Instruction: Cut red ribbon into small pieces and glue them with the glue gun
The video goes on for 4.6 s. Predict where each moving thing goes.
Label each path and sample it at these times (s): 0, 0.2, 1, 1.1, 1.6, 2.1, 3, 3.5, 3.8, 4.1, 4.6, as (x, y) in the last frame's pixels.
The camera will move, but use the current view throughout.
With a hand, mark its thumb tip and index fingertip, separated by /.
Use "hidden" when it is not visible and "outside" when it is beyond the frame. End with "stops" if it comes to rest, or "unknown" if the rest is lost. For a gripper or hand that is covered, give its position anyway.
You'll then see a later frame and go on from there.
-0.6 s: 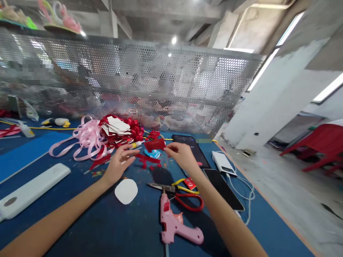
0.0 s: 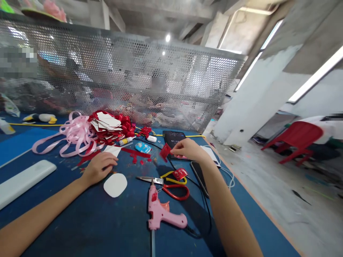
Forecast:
small red printed card: (166, 151) (169, 151) (162, 156) (156, 164) (177, 126) (163, 154) stops
white rounded paper piece: (115, 185) (117, 185) (115, 170) (115, 171) (119, 172) (118, 179) (122, 179) (124, 179) (123, 179) (122, 181) (121, 184)
red card strip with white back: (180, 173) (180, 173) (180, 173) (180, 173) (180, 173) (180, 173) (180, 173) (180, 173) (180, 173) (180, 173) (153, 170)
left hand: (114, 164)/(118, 165) (115, 189)/(126, 172) (118, 165)/(115, 162) (117, 162)/(114, 160) (118, 164)/(118, 161) (122, 170)/(123, 167) (124, 169)/(126, 168) (125, 169)/(125, 169) (125, 174)/(126, 169) (124, 174)/(125, 170) (123, 181)/(124, 173)
right hand: (170, 152)/(172, 156) (170, 152)/(172, 156) (170, 155)/(171, 159) (170, 155)/(171, 158) (186, 129)/(184, 132) (164, 147)/(165, 144) (181, 135)/(182, 134) (180, 134)/(182, 133) (177, 137)/(177, 134) (182, 174)/(169, 160) unknown

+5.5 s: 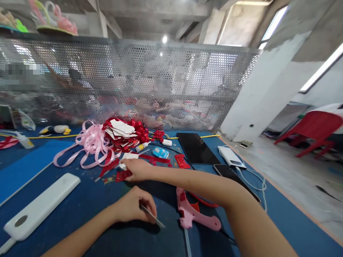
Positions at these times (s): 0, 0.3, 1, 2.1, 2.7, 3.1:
white rounded paper piece: (153, 216) (153, 214) (149, 199) stops
pink glue gun: (189, 213) (189, 213) (193, 226) (285, 231) (266, 220) (256, 214)
scissors with red and yellow handles: (197, 197) (197, 197) (197, 197) (193, 184) (117, 157) (105, 167)
left hand: (156, 224)/(155, 217) (156, 218)/(155, 212) (150, 196)/(149, 180) (212, 204)/(216, 183) (122, 167)/(129, 154) (114, 172)/(122, 160)
right hand: (126, 180)/(121, 163) (141, 171)/(136, 154) (216, 240)/(197, 216) (271, 234)/(258, 223) unknown

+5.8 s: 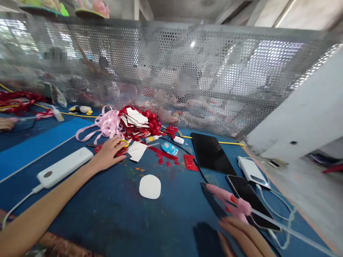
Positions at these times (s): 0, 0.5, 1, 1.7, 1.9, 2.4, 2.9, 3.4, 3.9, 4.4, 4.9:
scissors with red and yellow handles: (117, 148) (106, 147) (106, 147) (106, 147) (106, 147) (106, 147) (106, 147) (106, 147) (106, 146) (110, 136) (116, 119)
length of red ribbon: (162, 153) (152, 148) (154, 126) (153, 100) (140, 99) (132, 132) (121, 244) (116, 251) (98, 226) (99, 224) (113, 256)
red carton panel with white back: (137, 151) (137, 151) (135, 145) (139, 176) (139, 176) (139, 176) (139, 176) (139, 176) (139, 176) (139, 168) (130, 162)
left hand: (124, 155)/(126, 145) (124, 161)/(128, 150) (124, 160)/(127, 149) (125, 158)/(128, 146) (125, 157)/(131, 150) (126, 156)/(130, 154) (132, 159)/(132, 166) (137, 172)/(138, 177) (135, 170)/(137, 177) (133, 187)/(137, 190) (129, 176)/(132, 177)

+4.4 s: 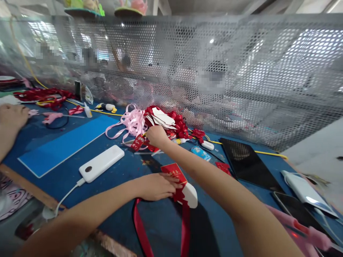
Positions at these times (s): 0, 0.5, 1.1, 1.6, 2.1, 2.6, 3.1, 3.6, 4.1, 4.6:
scissors with red and yellow handles: (146, 139) (160, 124) outside (255, 234) (244, 225) (243, 225) (247, 225) (253, 225) (251, 225) (245, 220)
length of red ribbon: (141, 232) outside (163, 252) (195, 251) (190, 240) (189, 241) (189, 242) (179, 237) (194, 235) (194, 235)
red carton panel with white back: (175, 176) (165, 168) (161, 169) stops
left hand: (173, 196)/(176, 201) (168, 184)/(170, 185) (197, 193)/(193, 194) (213, 192)/(204, 199) (205, 187)/(200, 194) (203, 191)/(200, 197) (203, 190)/(203, 197) (200, 194)/(202, 183) (215, 206)/(215, 185) (208, 190)/(204, 180)
right hand: (145, 139)/(147, 133) (163, 129)/(167, 126) (235, 239)/(255, 252) (223, 232)/(246, 249) (222, 232)/(246, 251) (227, 234)/(245, 254) (229, 231)/(246, 251) (230, 230)/(237, 217) (225, 231)/(235, 203) (233, 227)/(233, 217)

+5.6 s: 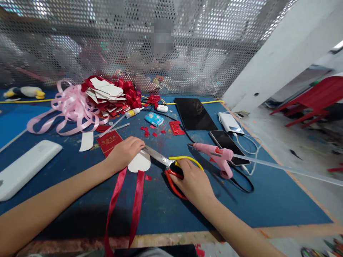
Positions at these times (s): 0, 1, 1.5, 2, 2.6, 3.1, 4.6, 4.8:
white rounded paper piece: (139, 162) (139, 162) (139, 162) (145, 158) (143, 155) (143, 154) (146, 162) (146, 163)
scissors with red and yellow handles: (168, 163) (167, 162) (164, 166) (163, 166) (165, 165) (164, 165) (163, 167) (162, 167)
right hand: (171, 170)/(176, 166) (172, 171)/(176, 166) (170, 174)/(173, 167) (170, 171)/(173, 168) (173, 169)/(175, 167) (173, 169)/(176, 169) (169, 176)/(170, 169) (169, 175)/(170, 170)

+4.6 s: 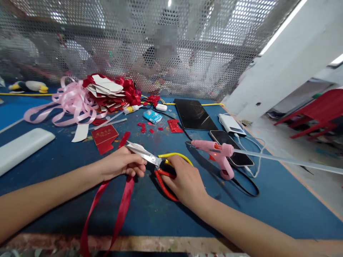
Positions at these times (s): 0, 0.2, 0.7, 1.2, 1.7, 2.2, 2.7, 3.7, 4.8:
left hand: (146, 162)/(145, 163) (144, 162)/(143, 164) (143, 161)/(143, 163) (149, 166)/(147, 167) (150, 158)/(145, 161) (146, 160)/(141, 164) (146, 169)/(151, 170) (144, 159)/(151, 161) (144, 165)/(149, 164)

